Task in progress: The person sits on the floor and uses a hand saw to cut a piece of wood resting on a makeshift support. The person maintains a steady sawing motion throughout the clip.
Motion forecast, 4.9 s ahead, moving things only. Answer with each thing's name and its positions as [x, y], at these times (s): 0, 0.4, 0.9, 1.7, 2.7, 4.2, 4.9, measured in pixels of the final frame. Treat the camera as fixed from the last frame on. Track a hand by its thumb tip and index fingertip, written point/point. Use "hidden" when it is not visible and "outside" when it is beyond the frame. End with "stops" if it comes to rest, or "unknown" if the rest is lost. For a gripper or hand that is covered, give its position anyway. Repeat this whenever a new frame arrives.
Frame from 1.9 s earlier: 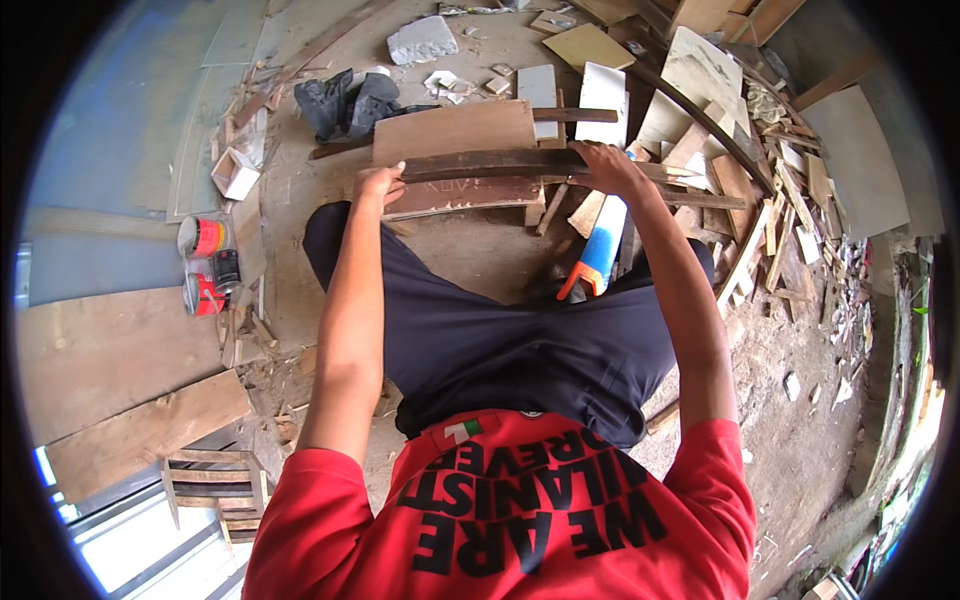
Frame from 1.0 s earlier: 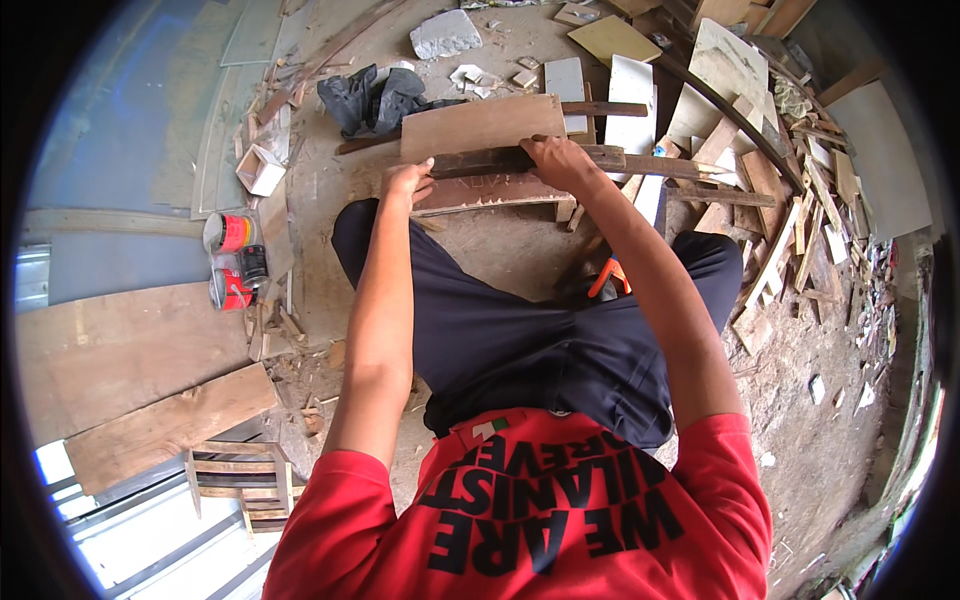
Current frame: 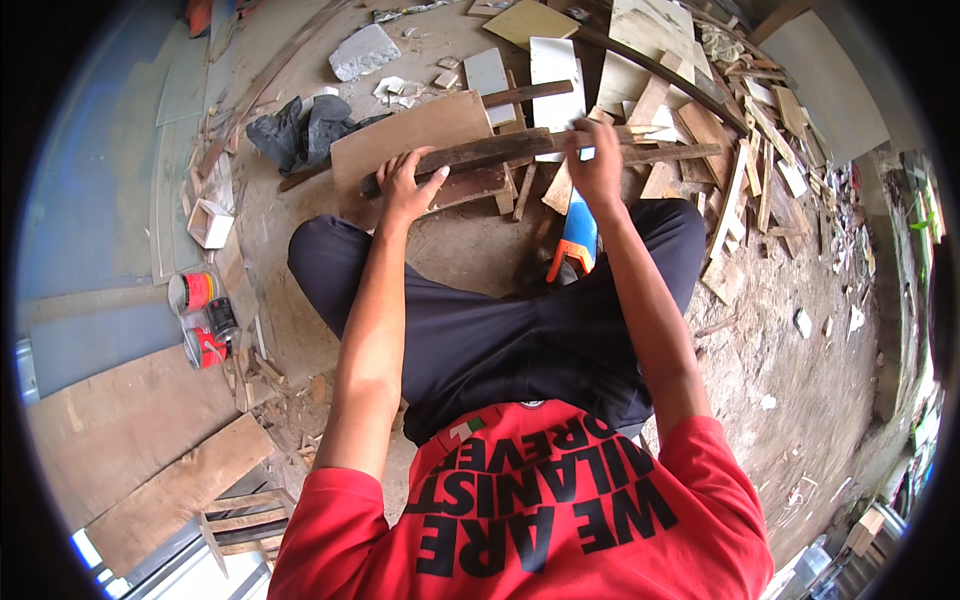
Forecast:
long dark wood strip with splintered end: [518, 150] [524, 145] [513, 146] [490, 151] [507, 146] [490, 148] [488, 147]
short dark wood strip: [462, 156] [462, 153] [451, 157] [401, 177] [414, 168] stops
hand saw with orange handle and blue blade: [581, 225] [581, 225] [581, 225] [583, 204] [598, 200] [512, 165] [518, 175]
left hand: [446, 172]/[432, 152] [445, 173]/[430, 149] [428, 180]/[419, 152] [465, 170]/[460, 148] [506, 164]/[469, 130] [486, 162]/[475, 137] [481, 164]/[471, 138]
right hand: [566, 134]/[578, 123] [597, 134]/[587, 150] [575, 132]/[572, 143] [558, 186]/[567, 198] [560, 258]/[565, 262] [516, 236]/[523, 235] [520, 240]/[526, 245]

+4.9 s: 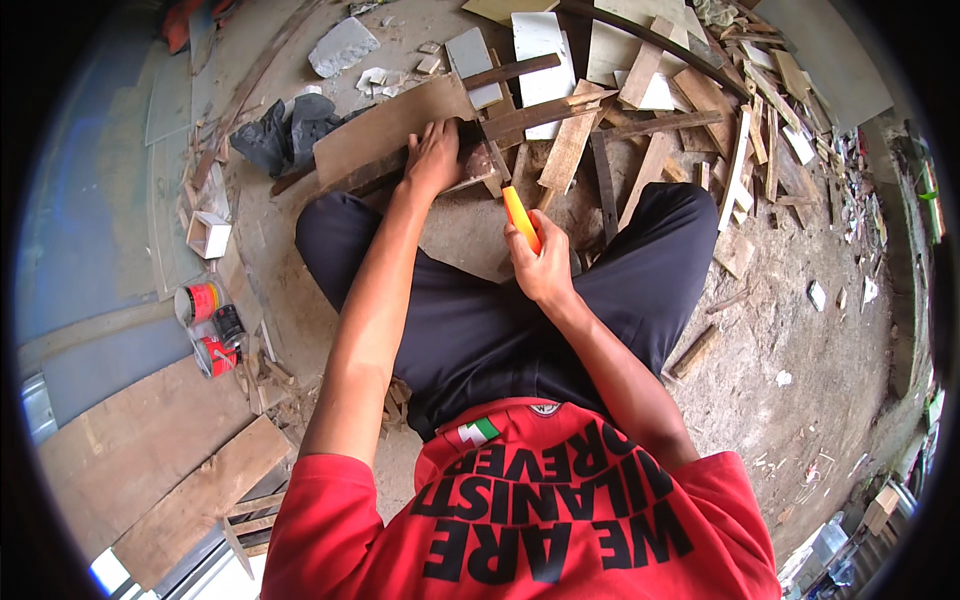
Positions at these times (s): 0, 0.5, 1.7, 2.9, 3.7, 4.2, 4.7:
right hand: [509, 230]/[517, 233] [513, 227]/[519, 231] [509, 234]/[518, 234] [521, 229]/[522, 237] [524, 213]/[523, 229] [531, 225]/[528, 238] [538, 234]/[532, 248]

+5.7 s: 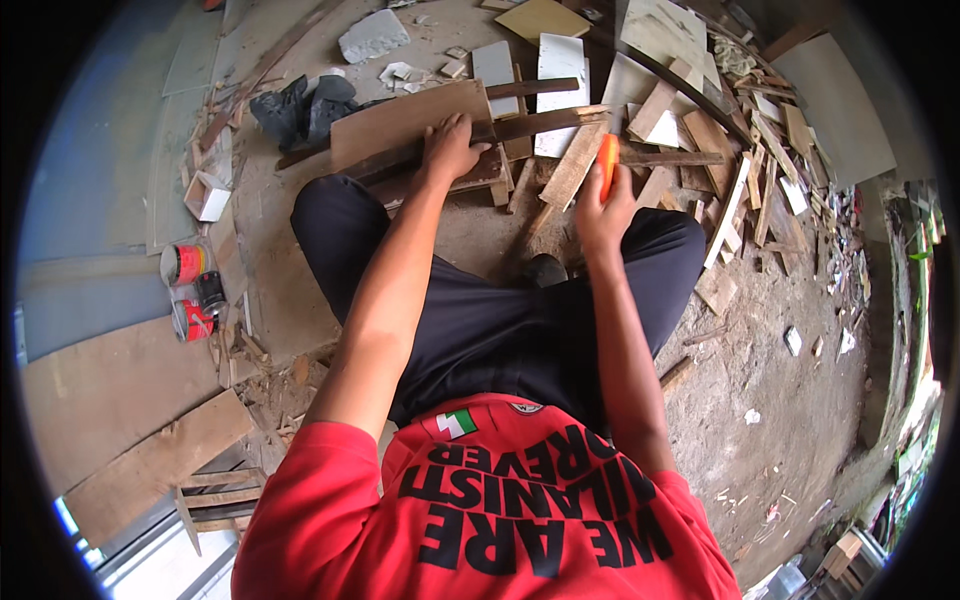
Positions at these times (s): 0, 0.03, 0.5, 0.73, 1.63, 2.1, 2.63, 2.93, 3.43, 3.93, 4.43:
long dark wood strip with splintered end: [483, 133] [487, 126] [468, 135] [460, 137] [461, 132] stops
hand saw with orange handle and blue blade: [615, 112] [633, 106] [635, 157] [607, 166] stops
left hand: [489, 143]/[472, 115] [491, 142]/[473, 112] [313, 139]/[312, 143] [316, 174]/[314, 182] [322, 176]/[318, 174] [321, 168]/[318, 164] [319, 167]/[316, 177] stops
right hand: [591, 162]/[596, 162] [604, 159]/[613, 159] [575, 156]/[606, 151] [508, 116]/[519, 110] [486, 119]/[499, 118] stops

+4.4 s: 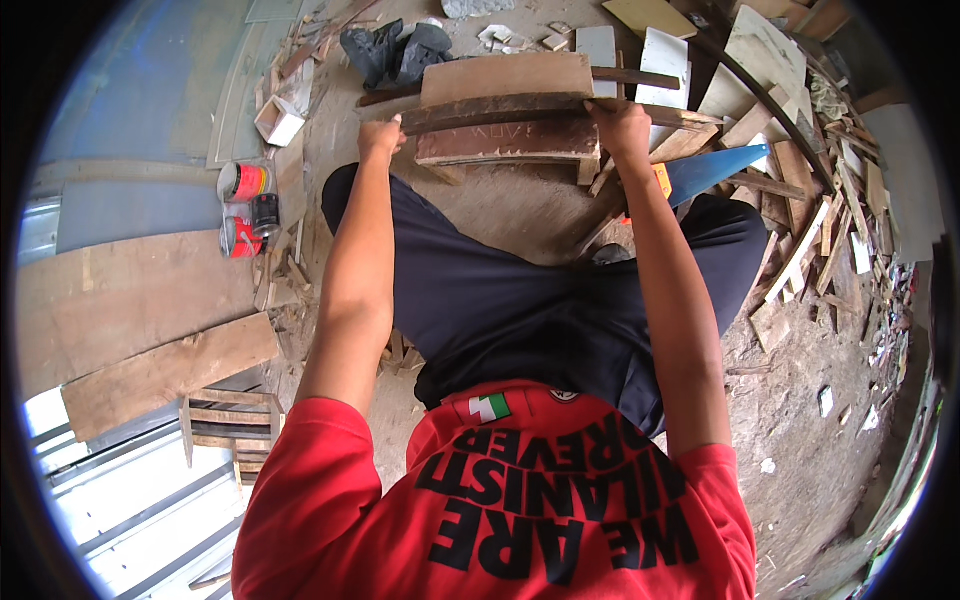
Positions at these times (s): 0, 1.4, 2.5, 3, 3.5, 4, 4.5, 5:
long dark wood strip with splintered end: [558, 109] [582, 108] [616, 117] [580, 112] [572, 112] [556, 114] [556, 114] [575, 118]
short dark wood strip: [498, 106] [506, 106] [683, 114] [763, 239] [748, 242] [731, 246] stops
hand saw with orange handle and blue blade: [698, 174] [700, 170] [768, 195] [768, 195] [761, 196] [716, 168] [697, 167] [713, 161]
left hand: [400, 117]/[400, 129] [579, 120]/[557, 88] [678, 175]/[717, 161] [577, 126]/[562, 88] [558, 136]/[544, 102] [631, 162]/[636, 129] [623, 137]/[617, 110] [574, 136]/[555, 108]
right hand: [587, 104]/[599, 102] [608, 195]/[632, 191] [718, 193]/[703, 196] [741, 243]/[729, 235] [655, 168]/[640, 189] [635, 201]/[636, 212] [627, 221]/[641, 229] [611, 201]/[635, 182]

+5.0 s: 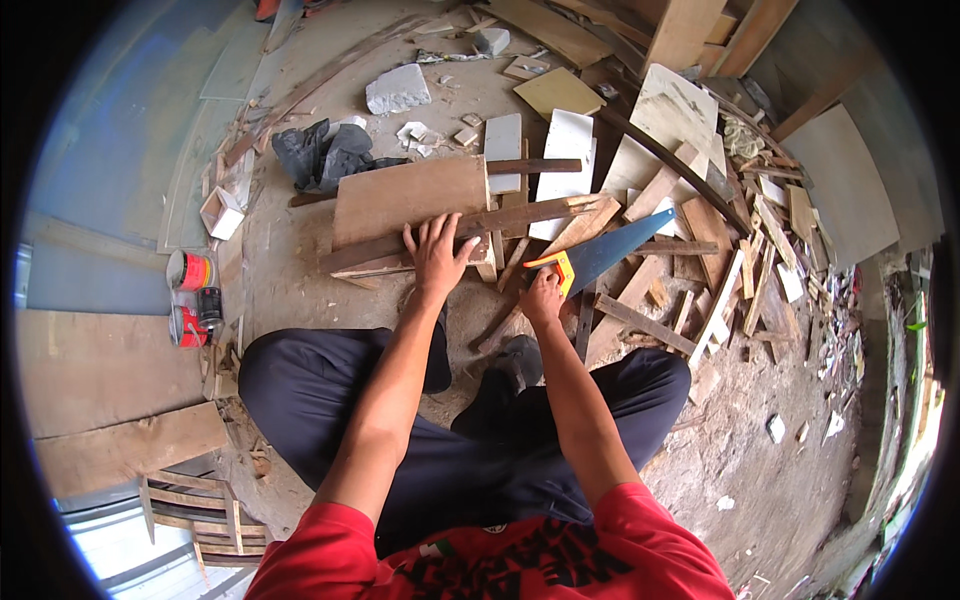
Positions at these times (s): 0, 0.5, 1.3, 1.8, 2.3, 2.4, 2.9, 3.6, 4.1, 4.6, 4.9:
hand saw with orange handle and blue blade: [597, 253] [621, 266] [492, 303] [511, 298] [519, 303] [516, 293] [519, 305] [512, 275] [518, 298] [517, 296] [472, 186]
left hand: [475, 239]/[456, 213] [495, 232]/[481, 209] [501, 233]/[483, 211] stops
right hand: [522, 291]/[546, 268] [580, 278]/[592, 278] [527, 382]/[527, 389] [527, 404]/[534, 420] [530, 412]/[536, 425] [529, 402]/[535, 414] [531, 411]/[535, 421] [533, 381]/[533, 391] [530, 410]/[535, 420] [531, 404]/[535, 416] [521, 299]/[523, 310]

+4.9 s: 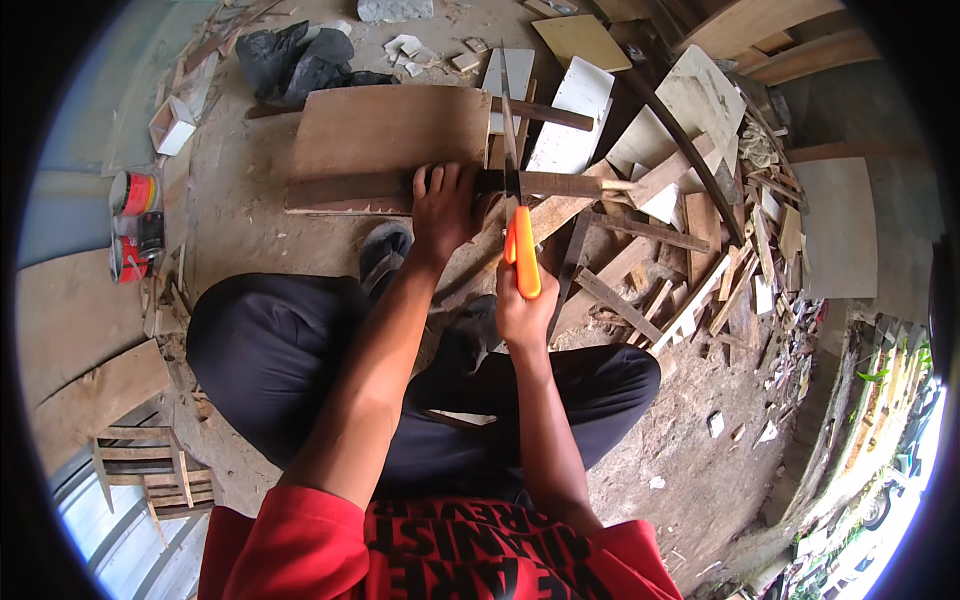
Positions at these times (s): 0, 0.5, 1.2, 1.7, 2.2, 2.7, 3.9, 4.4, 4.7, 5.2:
long dark wood strip with splintered end: [477, 180] [468, 184] [471, 183] [471, 178] [464, 181] stops
hand saw with orange handle and blue blade: [511, 172] [514, 198] [512, 194] [513, 159] [516, 202] [517, 238] [515, 185] [516, 230] [510, 268] [512, 237]
right hand: [504, 276]/[505, 288] [509, 294]/[508, 309] [502, 288]/[504, 302] [509, 236]/[508, 259] [516, 291]/[507, 296] [517, 342]/[509, 339] [512, 278]/[511, 297] [515, 332]/[510, 346] [499, 368]/[501, 382] [506, 338]/[505, 351]

